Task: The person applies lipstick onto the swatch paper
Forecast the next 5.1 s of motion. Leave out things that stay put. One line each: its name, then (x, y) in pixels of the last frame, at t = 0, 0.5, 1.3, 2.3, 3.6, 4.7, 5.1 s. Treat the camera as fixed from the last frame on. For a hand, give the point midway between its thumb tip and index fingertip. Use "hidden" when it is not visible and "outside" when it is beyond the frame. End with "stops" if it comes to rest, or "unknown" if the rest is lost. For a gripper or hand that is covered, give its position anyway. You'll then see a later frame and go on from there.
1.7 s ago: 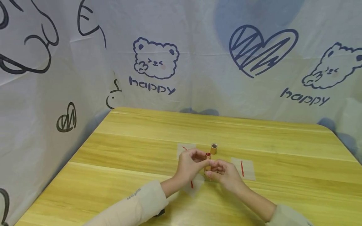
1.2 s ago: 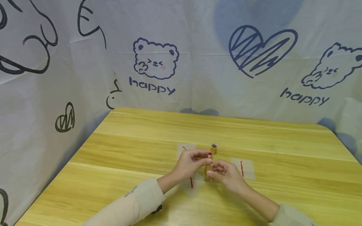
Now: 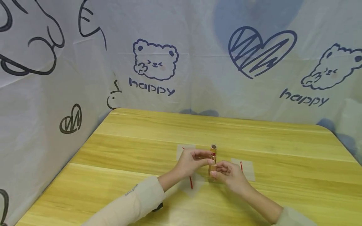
gold tube of red lipstick: (213, 166) (220, 163) (222, 162) (222, 162) (220, 161) (218, 161) (217, 161)
gold lipstick cap: (213, 149) (213, 149) (213, 149) (214, 149) (209, 141) (205, 148) (206, 150)
left hand: (210, 155) (209, 141) (210, 144) (213, 148) (208, 141) (204, 146) (203, 149)
right hand: (208, 167) (215, 165) (217, 165) (217, 165) (216, 162) (213, 162) (213, 163)

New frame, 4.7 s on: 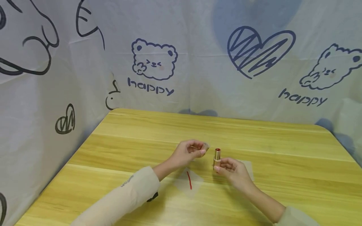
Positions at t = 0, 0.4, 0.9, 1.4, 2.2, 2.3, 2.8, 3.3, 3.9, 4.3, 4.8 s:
gold tube of red lipstick: (217, 161) (216, 161) (214, 162) (214, 163) (216, 165) (216, 165) (217, 162) (214, 158) (213, 152) stops
gold lipstick cap: (204, 148) (205, 150) (203, 152) (204, 151) (210, 158) (211, 158) (214, 153) (213, 149) (213, 144) stops
left hand: (203, 146) (202, 149) (202, 149) (202, 150) (206, 152) (207, 152) (209, 146) (212, 143) (212, 139) stops
right hand: (212, 162) (212, 163) (211, 165) (211, 164) (212, 162) (213, 163) (213, 159) (210, 156) (210, 150) stops

